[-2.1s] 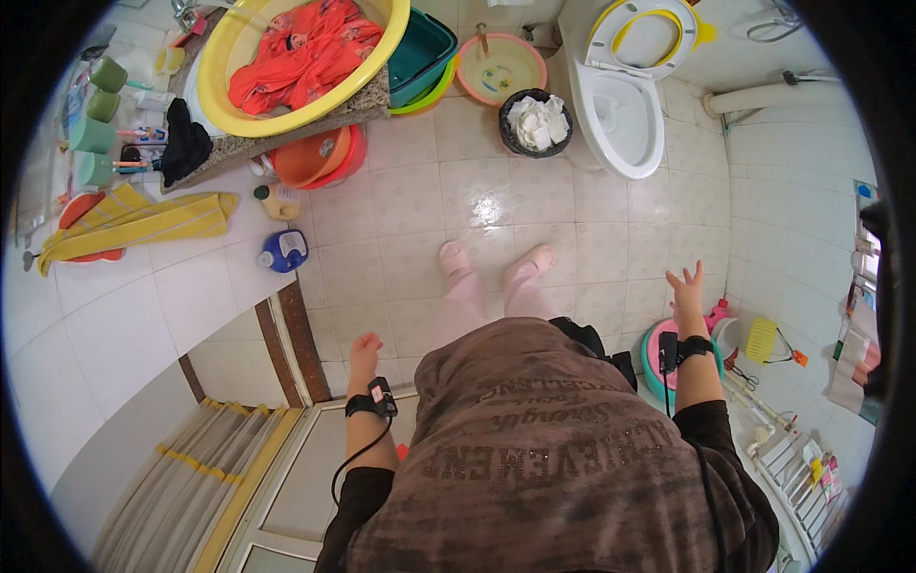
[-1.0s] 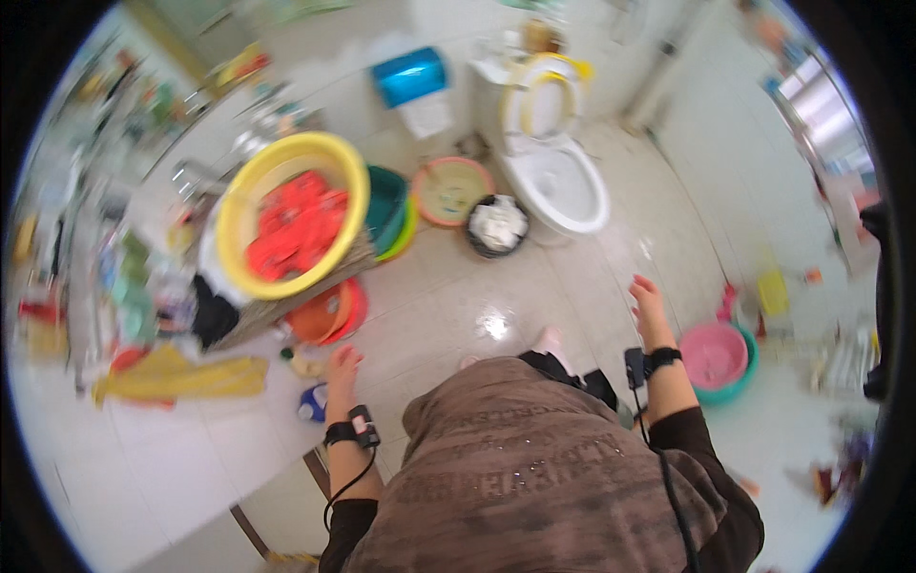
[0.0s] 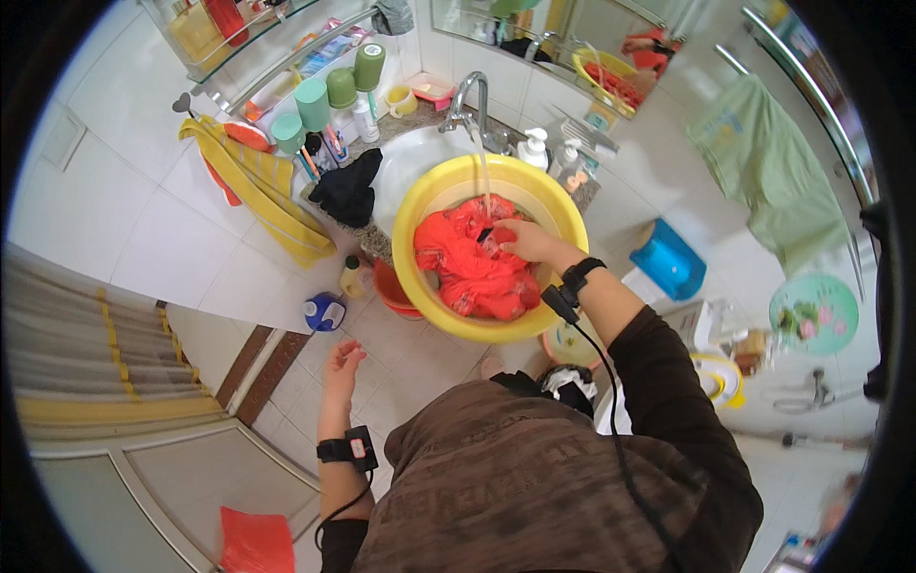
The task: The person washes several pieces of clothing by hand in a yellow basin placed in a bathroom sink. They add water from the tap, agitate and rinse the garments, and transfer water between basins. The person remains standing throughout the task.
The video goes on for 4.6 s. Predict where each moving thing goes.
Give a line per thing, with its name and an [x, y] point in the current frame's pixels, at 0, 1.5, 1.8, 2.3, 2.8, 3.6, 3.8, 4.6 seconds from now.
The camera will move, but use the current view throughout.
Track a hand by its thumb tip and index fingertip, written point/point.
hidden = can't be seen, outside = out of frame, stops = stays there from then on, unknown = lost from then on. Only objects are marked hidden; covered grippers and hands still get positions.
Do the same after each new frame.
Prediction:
red garment: [472, 261] [486, 255] [443, 291] stops
left hand: [356, 349]/[355, 341] [354, 408]/[347, 400] [336, 474]/[332, 469] [281, 537]/[280, 533] [212, 495]/[214, 493] [128, 352]/[130, 351] [130, 328]/[132, 327] [136, 272]/[140, 271]
right hand: [504, 247]/[496, 226] [516, 199]/[513, 195] [522, 224]/[515, 201] [396, 301]/[386, 273] [301, 328]/[308, 321] [240, 331]/[244, 334] [237, 352]/[245, 351] [233, 352]/[241, 354]

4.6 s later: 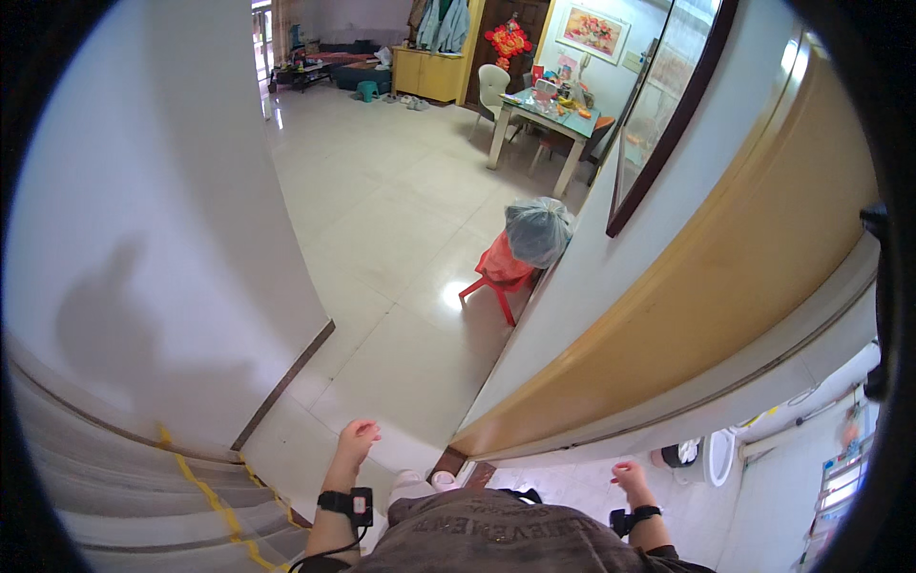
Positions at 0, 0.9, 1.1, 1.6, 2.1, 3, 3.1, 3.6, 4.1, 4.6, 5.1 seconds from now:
red garment: [724, 380] [724, 380] [724, 380] [724, 380] [724, 380] [724, 380] [724, 380] [719, 370] [711, 368] [702, 376] [702, 376]
left hand: [376, 427]/[376, 423] [440, 421]/[441, 416] [475, 446]/[475, 441] [558, 492]/[560, 486] [627, 515]/[628, 513] [659, 464]/[656, 461] [665, 453]/[662, 450] [707, 381]/[705, 364] [697, 374]/[688, 353] [692, 387]/[685, 361] [693, 381]/[687, 358]
right hand: [611, 471]/[614, 470] [624, 553]/[638, 551] [632, 567]/[643, 566] outside outside [683, 571]/[677, 572] [692, 561]/[685, 563] [730, 470]/[733, 466] [717, 373]/[717, 355] [696, 376]/[689, 360] [697, 375]/[691, 357]

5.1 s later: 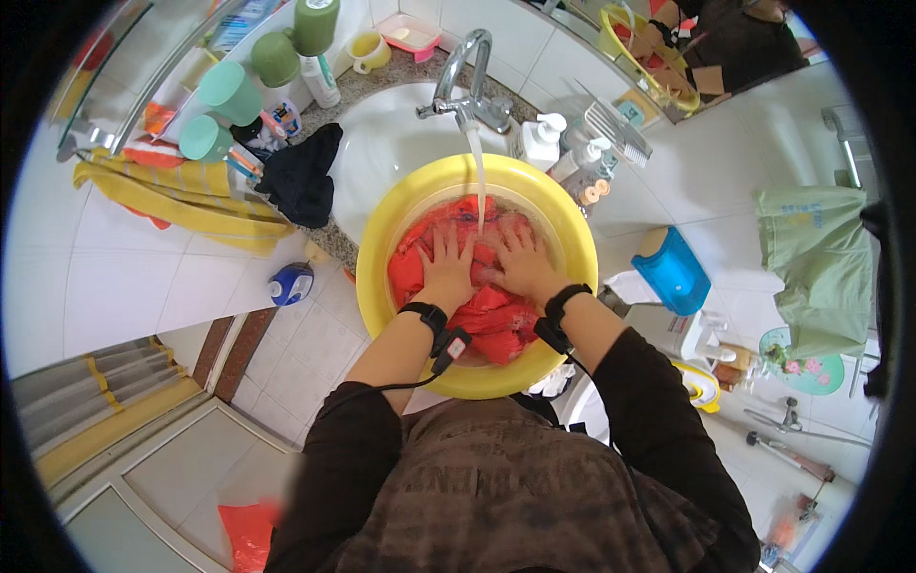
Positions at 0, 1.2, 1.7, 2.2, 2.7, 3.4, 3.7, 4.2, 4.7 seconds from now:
left hand: [474, 283]/[471, 230] [475, 321]/[452, 248] [478, 326]/[456, 256] [471, 335]/[460, 272] [488, 359]/[474, 321] [446, 304]/[431, 253] [445, 289]/[434, 249] [466, 285]/[454, 211] [462, 281]/[456, 217]
right hand: [486, 274]/[488, 231] [471, 301]/[467, 254] [477, 314]/[467, 262] [486, 328]/[471, 276] [512, 339]/[499, 313] [494, 294]/[474, 265] [486, 278]/[470, 265] [488, 258]/[477, 211] [481, 272]/[472, 223]

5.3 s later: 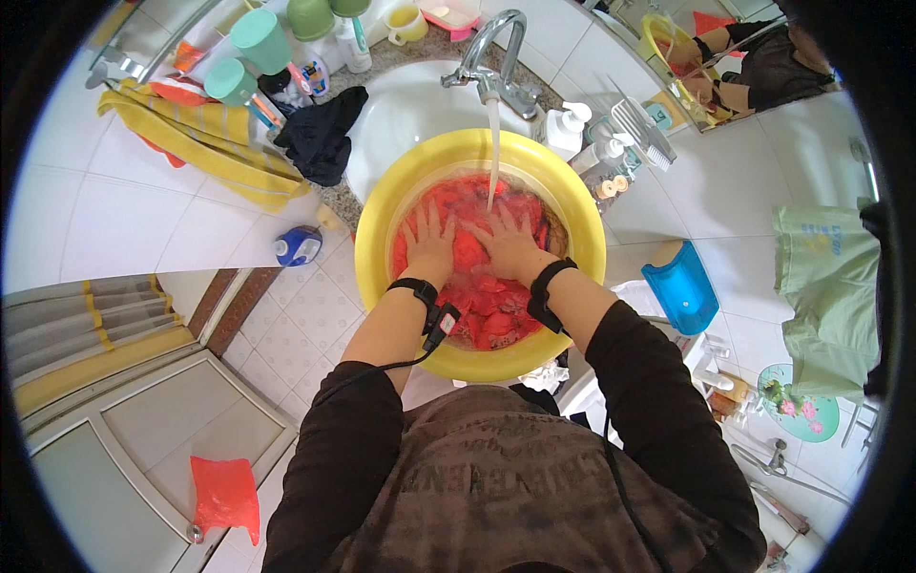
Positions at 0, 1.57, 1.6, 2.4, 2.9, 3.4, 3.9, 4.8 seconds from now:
red garment: [472, 261] [471, 254] [471, 257] [483, 262] [480, 270] [475, 293] [468, 283] [482, 296]
brown garment: [554, 236] [554, 236] [554, 236] hidden hidden [503, 226] [558, 247] [505, 223]
left hand: [455, 277]/[449, 214] [443, 285]/[450, 254] [446, 283]/[452, 240] [492, 246]/[484, 177] [487, 248]/[490, 197] [478, 293]/[474, 265] [499, 297]/[505, 269] [490, 254]/[482, 207]

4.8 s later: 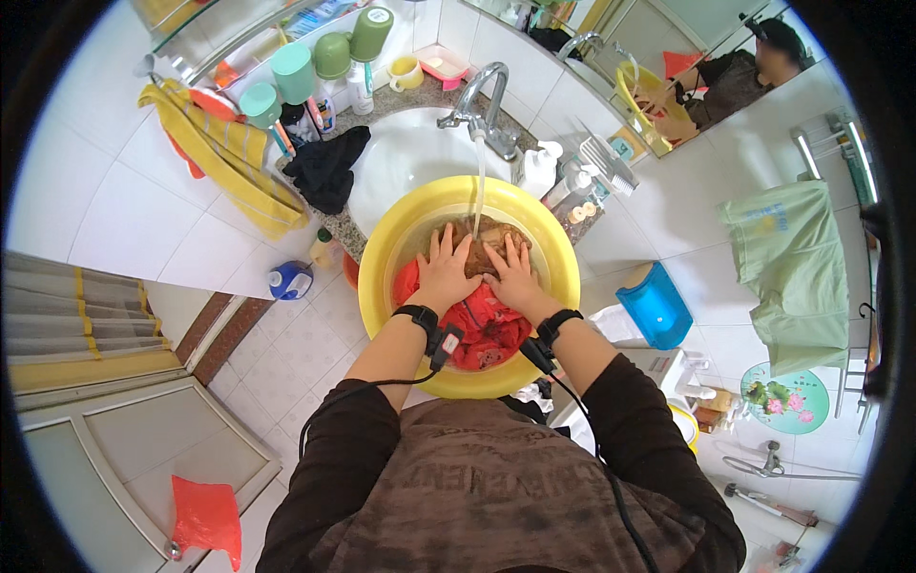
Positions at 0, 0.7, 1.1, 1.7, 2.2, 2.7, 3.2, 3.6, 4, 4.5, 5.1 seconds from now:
brown garment: [490, 246] [476, 250] [469, 237] [479, 256] [467, 257] [461, 247] [471, 255] [465, 254] [462, 258] [483, 262] [464, 261]
left hand: [476, 277]/[469, 236] [456, 250]/[433, 229] [448, 212]/[467, 224] [451, 229]/[462, 230] [451, 255]/[428, 247] [440, 218]/[460, 221] [440, 238]/[431, 242] [449, 256]/[422, 253] [436, 229]/[450, 232] [447, 232]/[433, 234] [454, 273]/[446, 250]
right hand: [486, 279]/[488, 245] [490, 262]/[512, 244] [456, 236]/[472, 224] [481, 231]/[495, 232] [478, 269]/[478, 242] [452, 254]/[463, 249] [482, 245]/[489, 230] [473, 264]/[470, 240] [458, 256]/[463, 243] [482, 239]/[489, 230] [468, 273]/[467, 250]

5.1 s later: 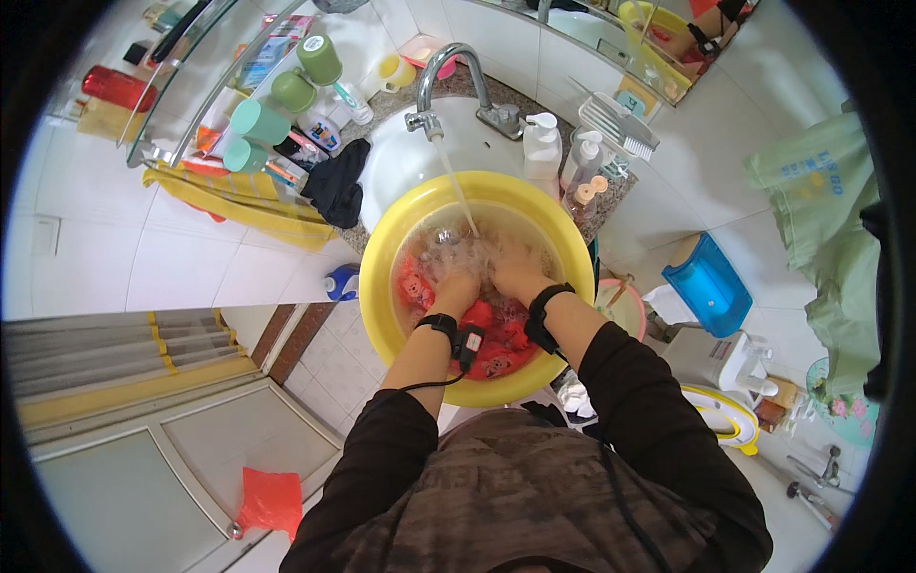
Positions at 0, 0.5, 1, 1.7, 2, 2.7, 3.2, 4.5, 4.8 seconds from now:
brown garment: [477, 258] [479, 247] [468, 249] [474, 259] [478, 252] [502, 273] [474, 251] [484, 278] [486, 291]
left hand: [476, 268]/[467, 245] [479, 305]/[462, 261] [495, 340]/[480, 294] [503, 328]/[487, 301] [503, 296]/[486, 251] [497, 300]/[483, 261] [443, 284]/[439, 264] [482, 292]/[459, 280] [476, 276]/[471, 284]
right hand: [487, 268]/[486, 243] [505, 257]/[506, 236] [494, 251]/[484, 225] [468, 222]/[469, 205] [500, 252]/[496, 217] [494, 252]/[502, 229] [485, 218]/[485, 212] [507, 277]/[525, 254] [507, 274]/[511, 263]

